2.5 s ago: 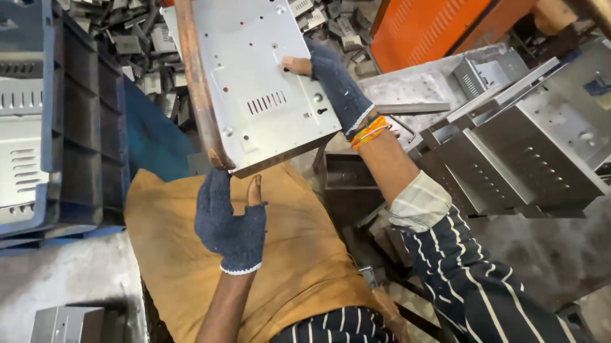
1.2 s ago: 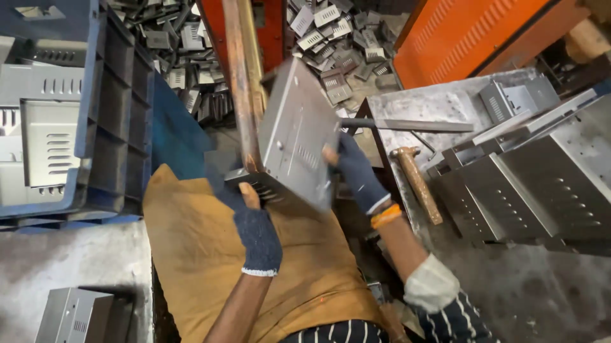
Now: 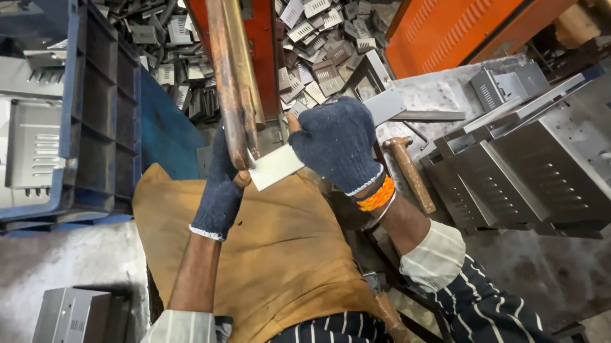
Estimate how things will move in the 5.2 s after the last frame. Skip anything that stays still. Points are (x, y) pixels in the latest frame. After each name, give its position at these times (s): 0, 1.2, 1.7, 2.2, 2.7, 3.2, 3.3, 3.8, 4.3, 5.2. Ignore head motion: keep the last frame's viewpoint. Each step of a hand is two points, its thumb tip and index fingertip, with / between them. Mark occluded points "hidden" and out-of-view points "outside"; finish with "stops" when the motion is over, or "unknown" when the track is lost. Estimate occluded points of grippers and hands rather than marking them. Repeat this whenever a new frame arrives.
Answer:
bent sheet-metal chassis with vents: (325, 141) (307, 203) (321, 203) (174, 153) (177, 129) (179, 127) (188, 119) (191, 115) (218, 215) (178, 151)
left hand: (252, 173)/(227, 122) (242, 215)/(251, 208) (261, 197)/(266, 209) (239, 155)/(217, 161) (255, 146)/(217, 133) (261, 146)/(223, 138) (260, 144)/(226, 136) (245, 135)/(221, 128) (262, 199)/(255, 212) (241, 156)/(218, 156)
right hand: (287, 118)/(312, 139) (368, 185)/(357, 197) (375, 186)/(374, 178) (265, 190)/(270, 130) (263, 178)/(281, 110) (276, 181)/(275, 123) (266, 175)/(274, 120) (282, 143)/(278, 112) (301, 189)/(286, 176) (281, 158)/(269, 127)

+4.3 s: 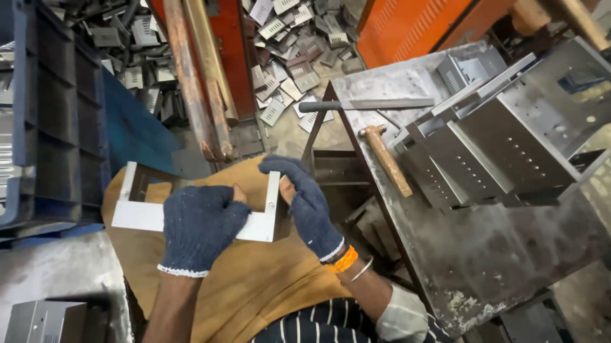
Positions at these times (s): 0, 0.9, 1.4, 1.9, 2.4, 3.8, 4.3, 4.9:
bent sheet-metal chassis with vents: (199, 208) (157, 144) (315, 230) (580, 104) (536, 140) (529, 136) (548, 172) outside
stack of sheet-metal chassis: (496, 138) (496, 138) (496, 138) (496, 138) (496, 138) (454, 176) (458, 184) (512, 171)
left hand: (243, 189)/(237, 204) (219, 147)/(195, 149) (382, 230)/(372, 233) (436, 259)/(445, 242) (414, 256)/(416, 243) (406, 180)/(397, 143) (427, 176)/(422, 135) (482, 187)/(478, 151)
right hand: (281, 178)/(266, 166) (258, 146)/(245, 117) (413, 160)/(400, 190) outside outside (450, 212)/(480, 212) (444, 227)/(455, 228) (495, 217)/(527, 209)

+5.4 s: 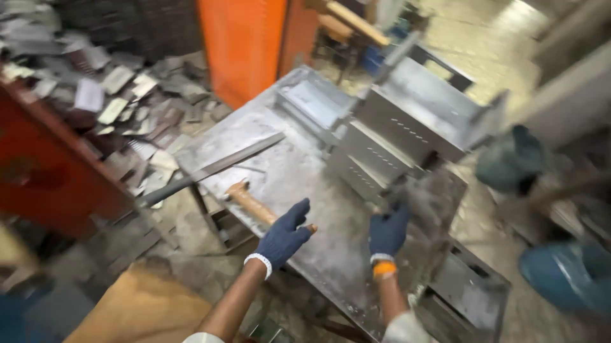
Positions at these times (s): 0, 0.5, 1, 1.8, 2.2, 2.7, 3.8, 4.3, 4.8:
left hand: (314, 227)/(303, 197) (112, 342)/(128, 335) outside outside outside outside outside outside outside
right hand: (377, 207)/(394, 200) (148, 336)/(135, 339) outside outside outside outside outside/(84, 322) outside outside

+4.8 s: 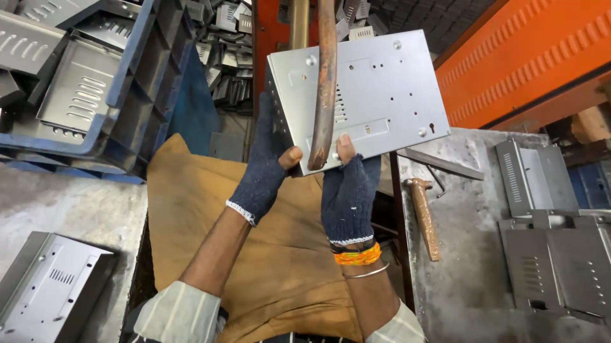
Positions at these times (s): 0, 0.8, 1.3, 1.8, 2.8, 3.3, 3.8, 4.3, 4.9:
bent sheet-metal chassis with vents: (358, 100) (362, 127) (369, 127) (374, 117) (337, 94) (330, 101) (297, 100) (340, 129) (379, 155)
louvered metal end panel: (282, 114) (303, 181) (330, 196) (331, 200) hidden hidden hidden (313, 192) hidden
left hand: (302, 151)/(265, 94) (261, 140)/(262, 111) (287, 155)/(302, 142) (284, 172)/(294, 157) (320, 183)/(302, 154) (279, 181)/(263, 145) (230, 181)/(224, 158) (298, 176)/(252, 140) (309, 182)/(295, 114)
right hand: (344, 142)/(358, 116) (376, 169)/(373, 142) (388, 153)/(385, 135) (388, 152)/(390, 127) (377, 102)/(366, 83) (362, 124)/(363, 99) (335, 128)/(336, 102) (370, 150)/(392, 123) (341, 143)/(354, 161)

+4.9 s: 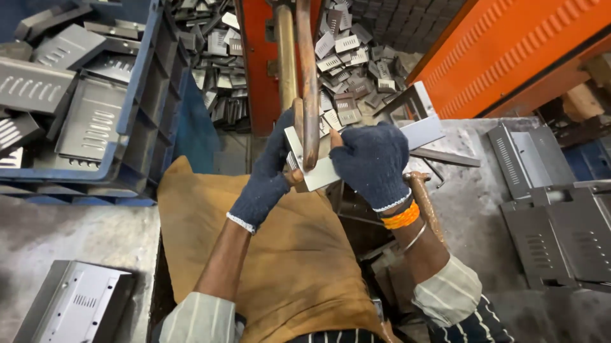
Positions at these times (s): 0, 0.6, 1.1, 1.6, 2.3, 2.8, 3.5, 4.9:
bent sheet-metal chassis with vents: (368, 143) (361, 135) (293, 208) (287, 208) (245, 126) (258, 124) (264, 207) (287, 217)
louvered metal end panel: hidden hidden (273, 214) (323, 219) (320, 158) (330, 156) (329, 234) (287, 212)
wooden-handled hammer: (427, 208) (427, 208) (427, 208) (427, 208) (427, 208) (427, 208) (427, 208) (405, 311)
left hand: (306, 173)/(289, 115) (301, 157)/(289, 116) (217, 204)/(243, 184) (263, 191)/(255, 211) (297, 141)/(280, 140) (299, 145)/(289, 142) (303, 204)/(284, 218) (230, 218)/(239, 223)
right hand: (332, 136)/(346, 151) (328, 135)/(340, 143) (331, 176)/(342, 204) (379, 185)/(381, 169) (310, 177)/(326, 126) (327, 171)/(337, 123) (397, 167)/(406, 156) (375, 287)/(387, 268)

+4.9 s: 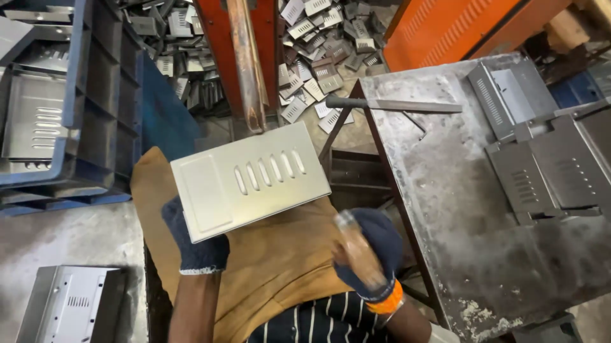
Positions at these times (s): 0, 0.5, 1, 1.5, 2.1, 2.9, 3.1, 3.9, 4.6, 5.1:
bent sheet-metal chassis with vents: (250, 186) (265, 193) (334, 196) (487, 174) (488, 179) (500, 178) (495, 179) (495, 179) (495, 179) hidden
louvered metal end panel: (250, 181) (265, 190) (390, 207) (456, 178) (455, 170) (448, 185) (447, 188) (447, 188) hidden hidden
wooden-handled hammer: (363, 257) (399, 161) (412, 154) stops
bent sheet-metal chassis with vents: (72, 305) (72, 305) hidden hidden hidden hidden hidden hidden (77, 324) (94, 191)
left hand: (191, 195)/(201, 199) (206, 194)/(211, 194) (349, 177)/(335, 204) (417, 199)/(422, 190) (402, 199)/(402, 194) (399, 198)/(398, 194) (401, 199)/(399, 196) (237, 175)/(242, 168) (116, 316)/(97, 314) outside
right hand: (334, 239)/(343, 218) (384, 153)/(403, 142) (430, 161)/(404, 162) (466, 173)/(487, 174) (461, 161)/(478, 164) (426, 166)/(443, 152) (404, 171)/(425, 151) (313, 155)/(312, 140) (137, 275)/(127, 273) (148, 225)/(158, 198)

